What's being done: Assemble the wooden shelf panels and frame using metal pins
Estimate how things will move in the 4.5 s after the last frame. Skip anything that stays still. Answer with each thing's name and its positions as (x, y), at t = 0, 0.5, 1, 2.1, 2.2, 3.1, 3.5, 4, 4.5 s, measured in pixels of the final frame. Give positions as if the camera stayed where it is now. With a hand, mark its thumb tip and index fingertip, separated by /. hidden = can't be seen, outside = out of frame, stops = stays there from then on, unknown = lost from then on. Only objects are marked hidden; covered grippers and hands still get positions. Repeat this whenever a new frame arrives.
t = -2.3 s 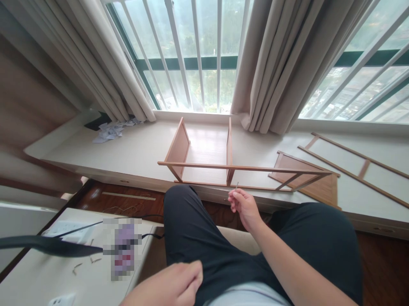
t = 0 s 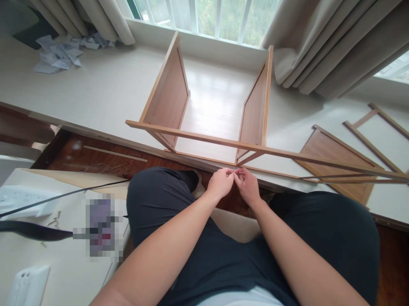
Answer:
small metal screw pin: (234, 172) (235, 172) (235, 172) (235, 172) (235, 171) (235, 166) (235, 167) (233, 171) (236, 181)
left hand: (232, 176)/(235, 174) (231, 177)/(235, 174) (231, 177)/(234, 173) (232, 177)/(234, 175) (231, 175)/(233, 172) (233, 171)/(236, 159) (233, 171)/(236, 161) (231, 174)/(236, 167) (234, 184)/(234, 183)
right hand: (234, 174)/(235, 176) (235, 172)/(236, 174) (236, 172)/(236, 173) (238, 168)/(240, 167) (238, 168)/(240, 167) (238, 168)/(238, 165) (237, 169)/(237, 165) (236, 174)/(236, 169) (241, 188)/(244, 184)

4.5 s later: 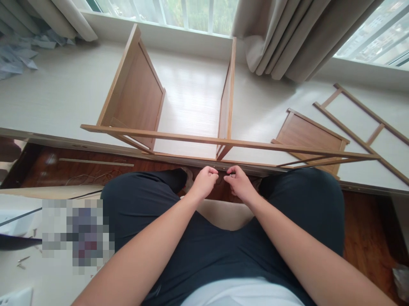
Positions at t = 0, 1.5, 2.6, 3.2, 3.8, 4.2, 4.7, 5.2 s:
small L-shaped metal hex key: (226, 173) (217, 169) (216, 170) (215, 171) (215, 170) stops
left hand: (217, 175)/(218, 173) (218, 168)/(217, 172) stops
right hand: (225, 177)/(227, 173) (215, 175)/(214, 180) (214, 178)/(214, 182) (212, 175)/(213, 183) (212, 175)/(211, 180) (214, 173)/(212, 178) stops

